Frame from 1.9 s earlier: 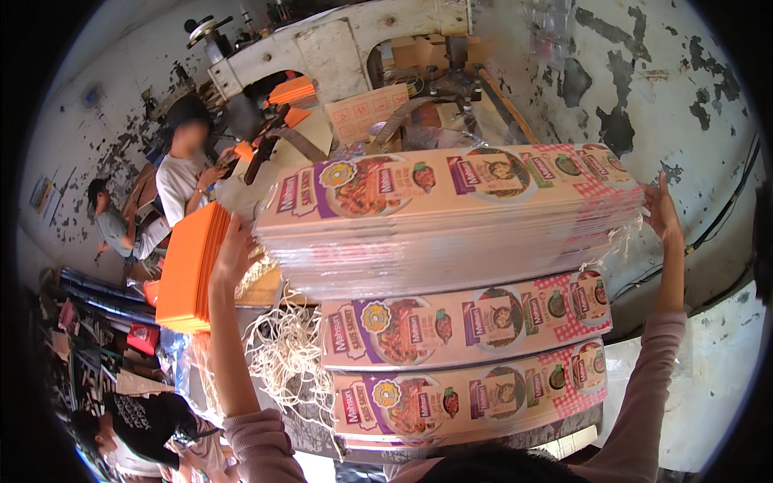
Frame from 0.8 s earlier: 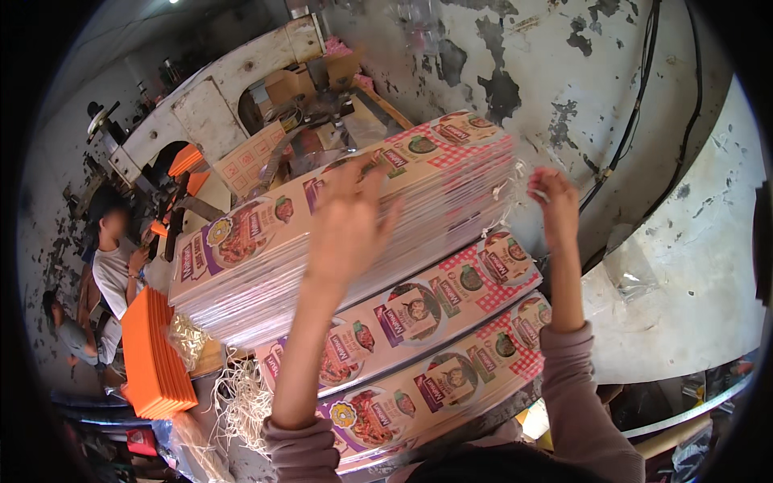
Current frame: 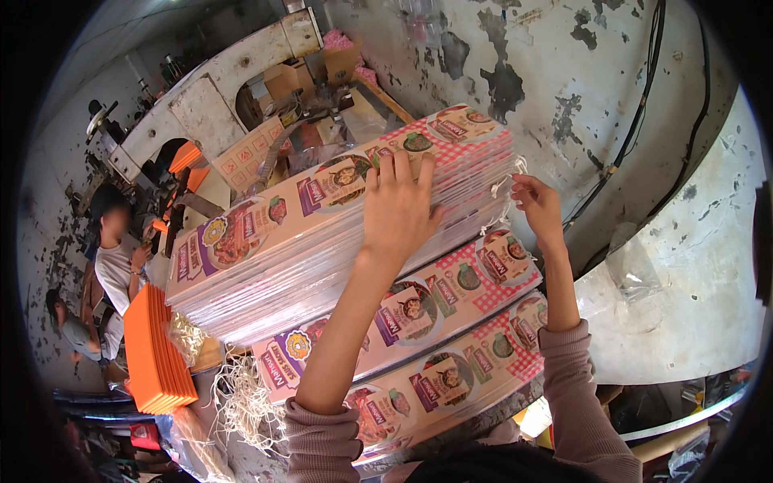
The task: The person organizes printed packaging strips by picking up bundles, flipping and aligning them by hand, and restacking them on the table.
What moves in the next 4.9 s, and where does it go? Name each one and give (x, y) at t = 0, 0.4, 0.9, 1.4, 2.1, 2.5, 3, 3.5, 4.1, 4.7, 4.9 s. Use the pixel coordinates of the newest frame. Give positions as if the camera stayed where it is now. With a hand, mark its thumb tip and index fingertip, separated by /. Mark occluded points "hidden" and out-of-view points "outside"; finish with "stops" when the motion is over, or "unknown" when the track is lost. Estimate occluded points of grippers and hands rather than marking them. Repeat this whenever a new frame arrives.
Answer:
bundle of printed packaging strips: (326, 200) (326, 200) (326, 200) (326, 200) (335, 198) (332, 199) (337, 206) (355, 232) (349, 232) (351, 233) (349, 241)
left hand: (435, 206)/(425, 157) (439, 204)/(429, 157) (449, 204)/(434, 157) (452, 201)/(436, 159) (456, 201)/(436, 158) (455, 201)/(439, 160) (461, 214)/(453, 168) (464, 233)/(473, 209) (224, 318)/(241, 319) (221, 310)/(242, 317) (214, 311)/(234, 307)
right hand: (522, 190)/(514, 180) (523, 175)/(518, 174) (520, 177)/(522, 176) (521, 156)/(521, 172) (517, 122)/(517, 158) (497, 126)/(504, 158) (531, 140)/(533, 171) (568, 167)/(544, 179) (537, 168)/(516, 174) (542, 182)/(524, 180) (544, 196)/(526, 188)

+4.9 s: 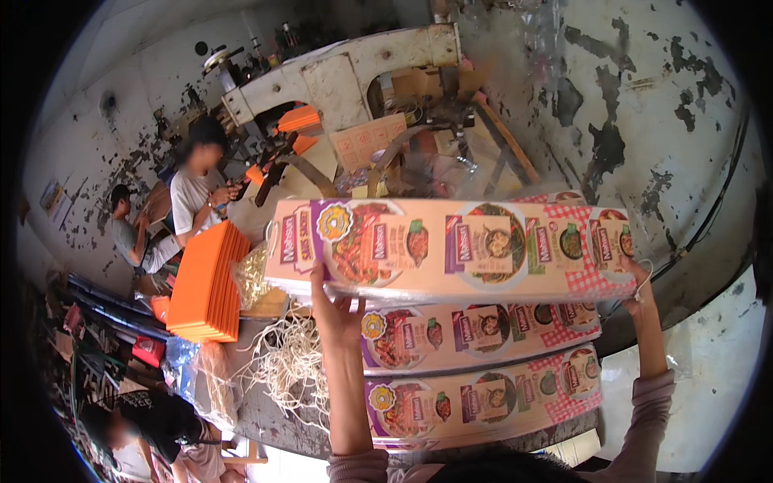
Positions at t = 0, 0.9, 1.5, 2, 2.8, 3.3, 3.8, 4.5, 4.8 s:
bundle of printed packaging strips: (452, 249) (467, 355) (463, 337) (467, 330) (468, 329) (464, 321) stops
left hand: (315, 268)/(326, 272) (344, 395)/(354, 379) (345, 374)/(351, 374) (340, 356)/(353, 346) (336, 362)/(347, 356) (254, 351)/(274, 344) (305, 221)/(320, 218) (300, 233)/(313, 226) (276, 258)/(277, 243)
right hand: (624, 259)/(610, 248) (626, 326)/(616, 303) (617, 307)/(604, 303) (613, 299)/(605, 301) (614, 278)/(592, 294) (638, 275)/(626, 288) (591, 192)/(574, 214) (605, 198)/(606, 208) (652, 253)/(641, 257)

